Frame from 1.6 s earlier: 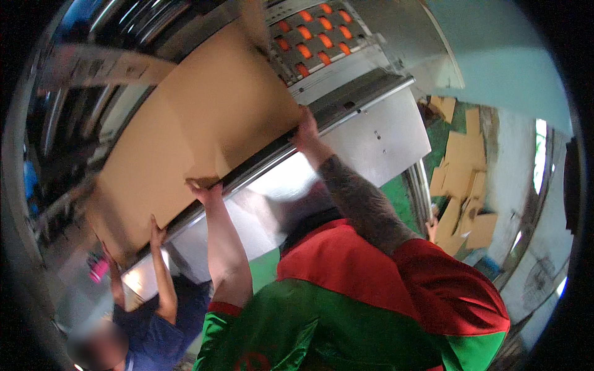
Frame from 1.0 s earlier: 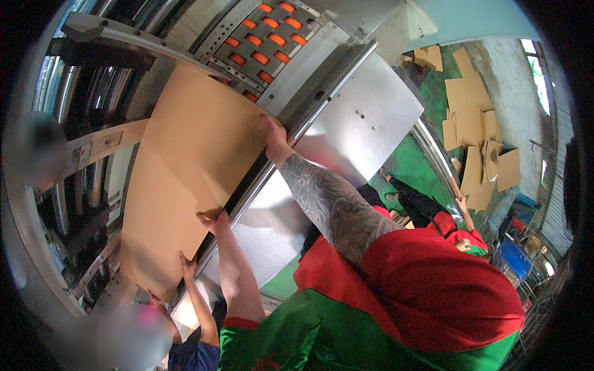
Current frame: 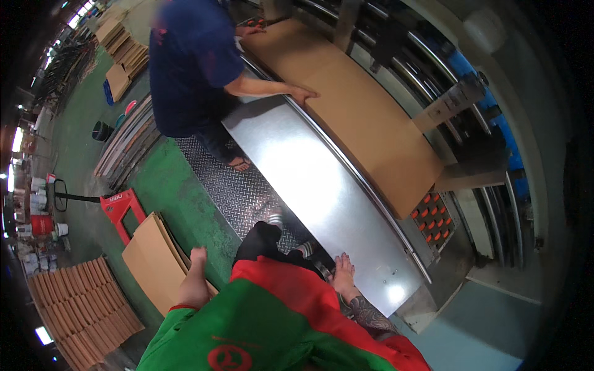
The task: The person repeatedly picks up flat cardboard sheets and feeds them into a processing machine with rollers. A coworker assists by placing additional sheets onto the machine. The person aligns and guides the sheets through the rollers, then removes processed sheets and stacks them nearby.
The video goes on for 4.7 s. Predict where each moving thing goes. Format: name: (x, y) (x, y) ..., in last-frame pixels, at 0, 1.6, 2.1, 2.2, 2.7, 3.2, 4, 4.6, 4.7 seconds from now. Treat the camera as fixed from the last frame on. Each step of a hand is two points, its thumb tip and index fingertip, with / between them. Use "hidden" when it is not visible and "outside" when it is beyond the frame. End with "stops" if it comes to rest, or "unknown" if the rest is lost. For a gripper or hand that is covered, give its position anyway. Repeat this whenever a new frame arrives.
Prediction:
left hand: (204, 246)/(200, 249) (204, 243)/(205, 244) (200, 220)/(202, 222) (203, 225)/(206, 227) (200, 245)/(203, 246) (194, 218)/(196, 222) (196, 229)/(199, 231) (197, 224)/(199, 227) (198, 224)/(199, 227)
right hand: (330, 276)/(338, 258) (311, 201)/(317, 191) (307, 204)/(325, 187) (306, 202)/(324, 188) (291, 208)/(316, 191) (287, 206)/(310, 193) stops

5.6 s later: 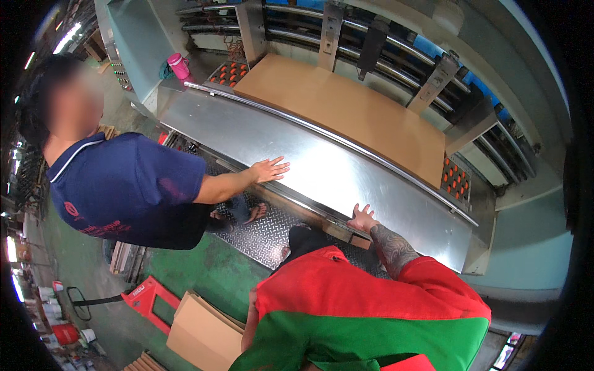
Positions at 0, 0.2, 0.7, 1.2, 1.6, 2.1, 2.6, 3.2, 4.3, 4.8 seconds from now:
left hand: (263, 282)/(264, 284) (263, 281)/(264, 283) (262, 280)/(263, 282) (264, 282)/(263, 283) (264, 286)/(265, 287) (242, 274)/(245, 278) (210, 239)/(212, 244) (196, 235)/(198, 239) (164, 218)/(167, 220) (173, 221)/(175, 223)
right hand: (345, 225)/(360, 205) (346, 225)/(358, 205) (346, 223)/(358, 204) (351, 223)/(361, 202) (359, 222)/(356, 211) (299, 192)/(302, 173) (276, 171)/(283, 154) (275, 167)/(285, 154) (233, 170)/(243, 156) (211, 162)/(221, 144)

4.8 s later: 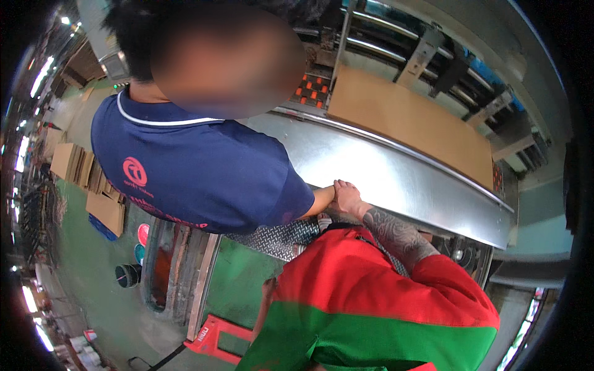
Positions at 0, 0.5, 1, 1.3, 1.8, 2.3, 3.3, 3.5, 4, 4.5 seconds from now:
left hand: (276, 273)/(276, 274) (272, 269)/(277, 265) outside outside outside (309, 357)/(307, 354) (257, 265)/(259, 268) (264, 243)/(264, 244) (251, 247)/(252, 251) (264, 214)/(263, 213)
right hand: (332, 205)/(336, 182) (339, 222)/(341, 220) (341, 218)/(344, 217) (344, 216)/(346, 215) (347, 219)/(350, 217) (345, 221)/(345, 218) (351, 176)/(357, 160) (355, 173)/(361, 159) (356, 178)/(361, 163) (357, 180)/(362, 164)

